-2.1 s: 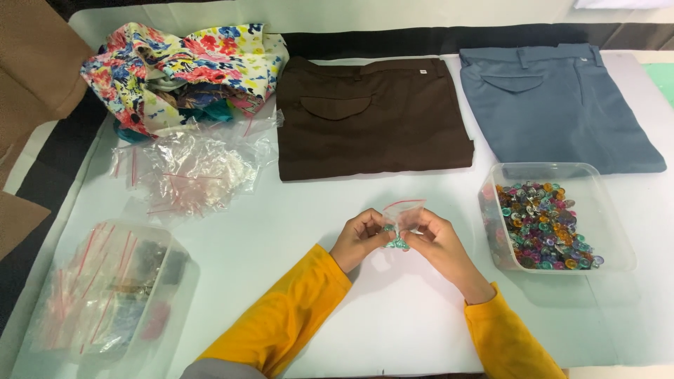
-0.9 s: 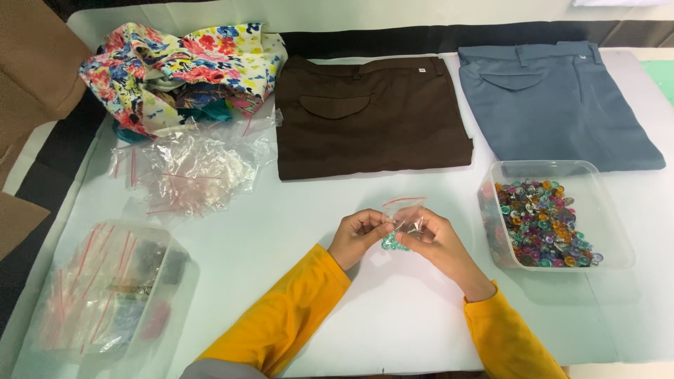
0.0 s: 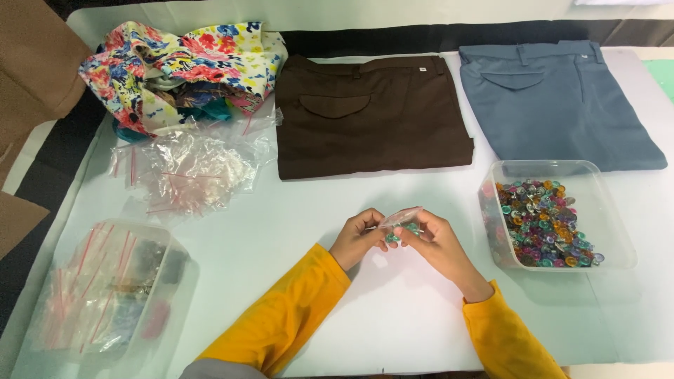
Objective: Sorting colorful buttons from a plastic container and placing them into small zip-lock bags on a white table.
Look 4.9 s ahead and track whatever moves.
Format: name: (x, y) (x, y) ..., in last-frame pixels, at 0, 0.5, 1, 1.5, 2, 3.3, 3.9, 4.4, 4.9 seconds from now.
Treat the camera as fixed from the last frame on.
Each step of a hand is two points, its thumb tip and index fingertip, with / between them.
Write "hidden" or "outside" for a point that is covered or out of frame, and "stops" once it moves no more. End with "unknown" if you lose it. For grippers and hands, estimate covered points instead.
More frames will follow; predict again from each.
small zip-lock bag of green buttons: (401, 226) (408, 229) (405, 229) (406, 217) (406, 213) (400, 224) (398, 219) (401, 224) (404, 221)
left hand: (389, 230)/(389, 228) (398, 240)/(398, 229) (391, 234)/(394, 226) (388, 231)/(393, 227) (392, 226)/(393, 223) (405, 249)/(399, 226) (400, 241)/(394, 227) (404, 246)/(395, 236) (401, 238)/(404, 237)
right hand: (395, 231)/(393, 225) (405, 231)/(405, 220) (408, 225)/(403, 210) (400, 244)/(399, 215) (401, 234)/(401, 213) (407, 228)/(405, 219) (402, 227)/(402, 215) (402, 233)/(403, 218) (408, 231)/(410, 219)

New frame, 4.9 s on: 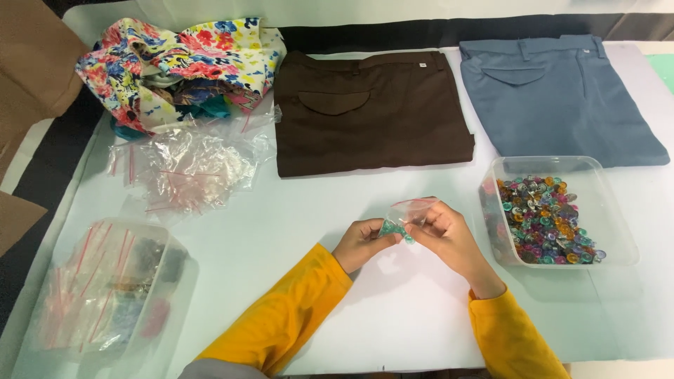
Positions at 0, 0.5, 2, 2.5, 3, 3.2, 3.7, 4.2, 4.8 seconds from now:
left hand: (400, 237)/(403, 236) (400, 234)/(401, 239) (398, 237)/(398, 230) (401, 236)/(399, 230) (401, 233)/(401, 223) (401, 238)/(399, 228) (402, 235)/(398, 224) stops
right hand: (407, 230)/(409, 218) (408, 235)/(407, 212) (411, 241)/(406, 215) (405, 242)/(403, 219) (407, 243)/(403, 223) (397, 243)/(397, 223) (406, 227)/(401, 227) (407, 230)/(406, 214) (403, 217)/(400, 215)

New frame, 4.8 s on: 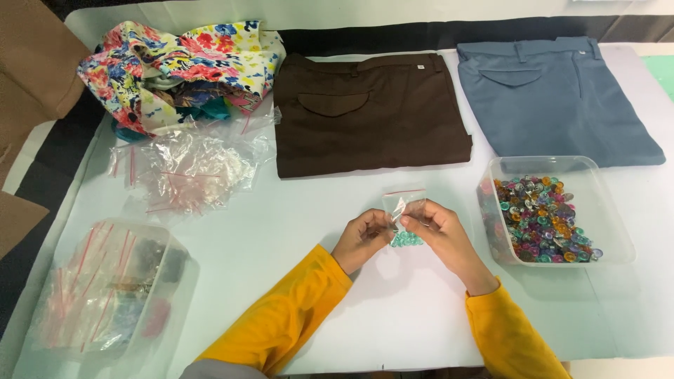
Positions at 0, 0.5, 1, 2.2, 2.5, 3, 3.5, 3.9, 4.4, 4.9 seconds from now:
small zip-lock bag of green buttons: (404, 219) (404, 215) (392, 232) (386, 248) (386, 250) (388, 238) (387, 238) (386, 241) (385, 245) (387, 239)
left hand: (396, 234)/(396, 222) (394, 233)/(395, 227) (380, 216)/(382, 215) (386, 221)/(384, 222) (389, 225)/(389, 221) (381, 217)/(381, 217) stops
right hand: (401, 218)/(398, 216) (401, 216)/(399, 215) (395, 228)/(389, 225) (390, 223)/(391, 229) (389, 225)/(390, 226) (403, 214)/(397, 215) (402, 219)/(400, 220) (394, 221)/(397, 223) (392, 219)/(389, 217) (400, 217)/(395, 212)

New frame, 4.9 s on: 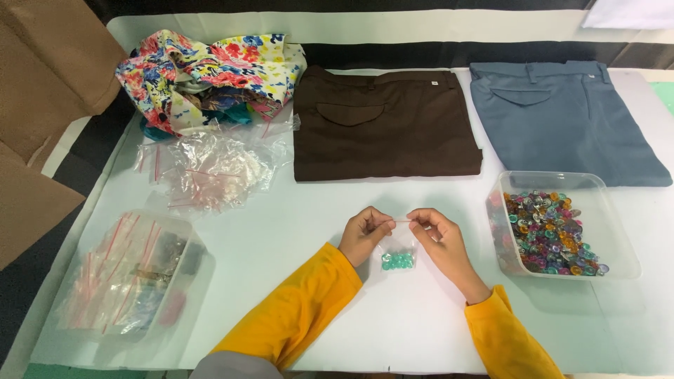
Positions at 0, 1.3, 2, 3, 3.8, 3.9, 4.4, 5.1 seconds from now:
small zip-lock bag of green buttons: (398, 244) (399, 259) (198, 258) (145, 265) (153, 280) (152, 281) (165, 282) (152, 277)
left hand: (393, 224)/(393, 222) (394, 248)/(389, 233) (187, 281)/(176, 266) (145, 315)/(136, 309) (131, 320)/(116, 304) (123, 321)/(90, 292) (148, 310)/(128, 288) (135, 314)/(115, 297)
right hand: (412, 223)/(407, 218) (398, 243)/(395, 238) (198, 239)/(184, 241) (132, 248)/(126, 243) (142, 272)/(136, 268) (142, 272)/(134, 267) (168, 272)/(163, 270) (151, 273)/(133, 262)

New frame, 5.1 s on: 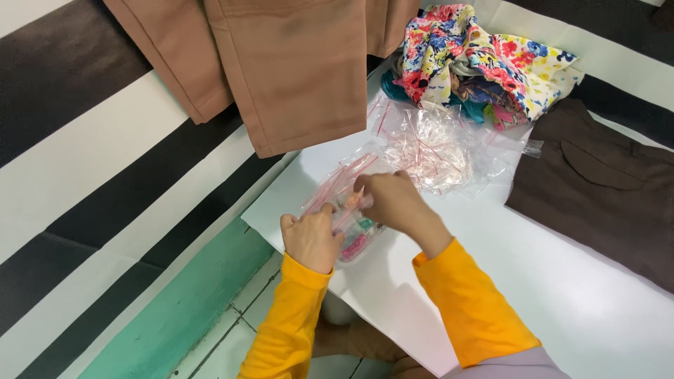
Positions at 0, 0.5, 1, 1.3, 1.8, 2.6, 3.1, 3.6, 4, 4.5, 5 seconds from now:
left hand: (339, 236)/(331, 213) (357, 223)/(349, 200) (352, 211)/(343, 190) (344, 211)/(340, 191) (360, 220)/(351, 199) (362, 226)/(355, 211) (424, 261)/(420, 248) (437, 263)/(431, 256) (499, 282)/(496, 270) (610, 347)/(610, 332) outside/(664, 371)
right hand: (368, 212)/(358, 195) (413, 212)/(404, 192) (376, 176)/(376, 170) (382, 191)/(375, 167) (370, 220)/(371, 215) (372, 210)/(368, 198) (427, 244)/(426, 226) (442, 256)/(436, 236) (510, 284)/(507, 265) (649, 362)/(650, 343) outside

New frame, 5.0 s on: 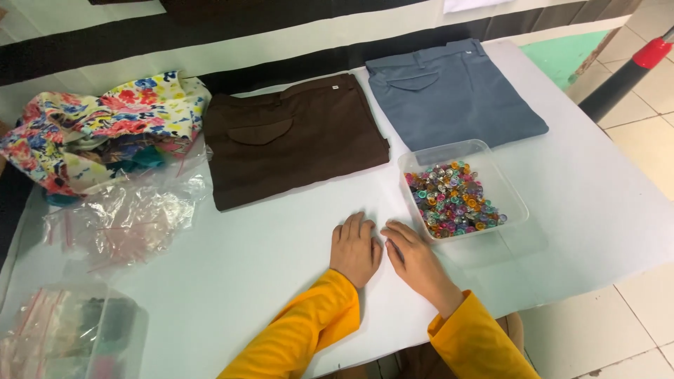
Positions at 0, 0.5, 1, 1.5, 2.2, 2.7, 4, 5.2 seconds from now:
left hand: (375, 239)/(372, 226) (425, 207)/(434, 184) (430, 211)/(427, 176) (429, 195)/(430, 189) (459, 218)/(434, 170) (433, 205)/(430, 190) (442, 185)/(436, 172) (427, 188)/(431, 181)
right hand: (386, 243)/(380, 232) (448, 202)/(450, 184) (436, 216)/(439, 175) (458, 189)/(451, 175) (466, 174)/(459, 160) (441, 201)/(437, 171) (462, 184)/(456, 167) (452, 196)/(447, 179)

